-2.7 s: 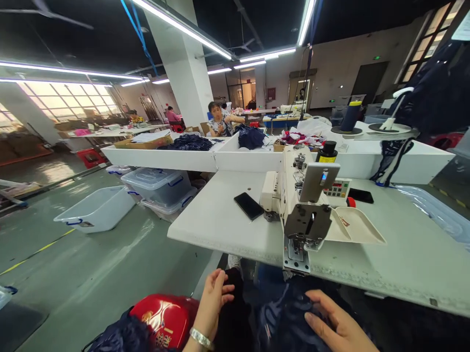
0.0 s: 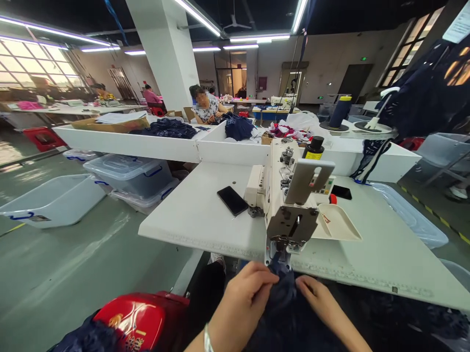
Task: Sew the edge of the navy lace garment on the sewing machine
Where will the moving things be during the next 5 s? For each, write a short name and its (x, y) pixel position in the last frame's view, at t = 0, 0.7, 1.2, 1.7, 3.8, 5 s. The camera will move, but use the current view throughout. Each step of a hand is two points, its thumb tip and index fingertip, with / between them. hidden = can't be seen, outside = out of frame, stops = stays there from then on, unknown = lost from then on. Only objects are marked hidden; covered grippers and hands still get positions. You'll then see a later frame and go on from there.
navy lace garment: (285, 315) (266, 328) (293, 332) (281, 309) (249, 316) (209, 290)
left hand: (269, 281)/(279, 282) (236, 290)/(236, 270) (297, 305)/(301, 306) (270, 267)/(278, 266) (218, 294)/(223, 271) (276, 307)/(273, 286)
right hand: (297, 280)/(295, 284) (291, 319)/(294, 328) (303, 295)/(298, 315) (292, 259)/(291, 256) unknown

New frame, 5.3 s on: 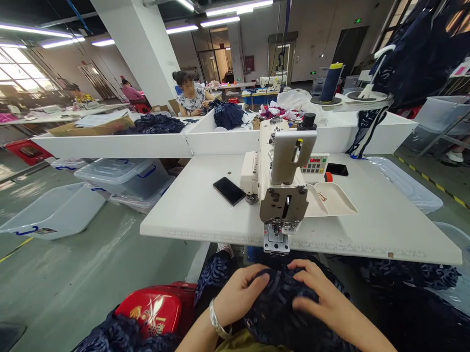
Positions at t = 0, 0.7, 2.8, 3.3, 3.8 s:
navy lace garment: (283, 303) (283, 304) hidden hidden (288, 283)
left hand: (271, 276)/(266, 296) (284, 295)/(279, 281) unknown
right hand: (296, 300)/(293, 287) (280, 277)/(282, 282) unknown

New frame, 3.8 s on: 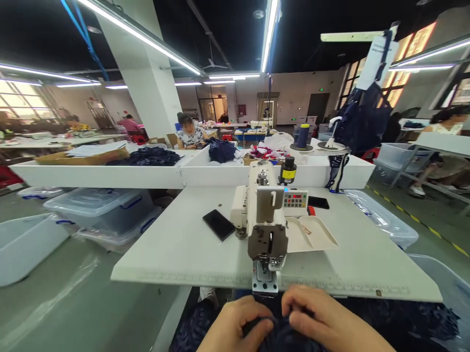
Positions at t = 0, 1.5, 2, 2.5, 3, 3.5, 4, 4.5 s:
navy lace garment: hidden (244, 305) (203, 341) (212, 345) (192, 340) stops
navy lace garment: hidden hidden hidden hidden outside outside outside (289, 345)
left hand: (269, 320)/(274, 323) (268, 305)/(273, 284) (269, 311)/(271, 288) (195, 335)/(201, 301) outside/(206, 327) (260, 338)/outside (262, 351)/outside (276, 313)/(280, 307)
right hand: (290, 317)/(288, 316) (270, 256)/(262, 240) (278, 304)/(278, 309) (277, 333)/(271, 329) outside outside (287, 341)/outside (283, 281)/(281, 285)

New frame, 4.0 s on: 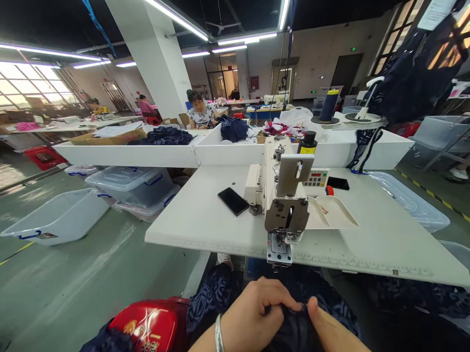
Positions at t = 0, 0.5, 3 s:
navy lace garment: (295, 328) (301, 305) (286, 285)
left hand: (275, 307)/(303, 311) (289, 279)/(293, 274) (268, 269)/(257, 283)
right hand: (299, 302)/(280, 309) (297, 252)/(294, 256) (298, 270)/(299, 271)

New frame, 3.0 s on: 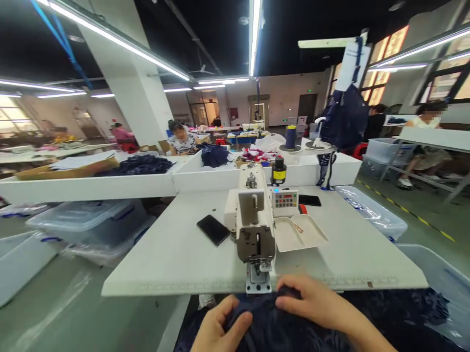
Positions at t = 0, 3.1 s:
navy lace garment: (266, 323) outside
left hand: (247, 307)/(237, 328) outside
right hand: (277, 302)/(279, 303) outside/(289, 329)

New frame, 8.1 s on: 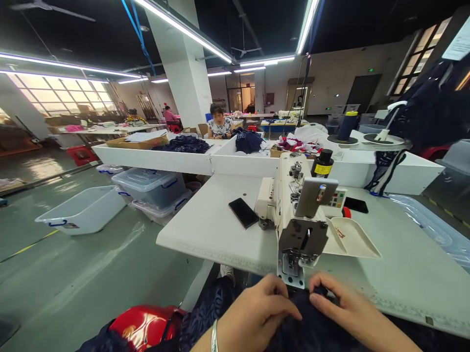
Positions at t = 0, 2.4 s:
navy lace garment: (308, 325) (254, 324)
left hand: (280, 309)/(301, 319) (211, 305)/(219, 276)
right hand: (310, 294)/(312, 300) (287, 327)/(283, 315)

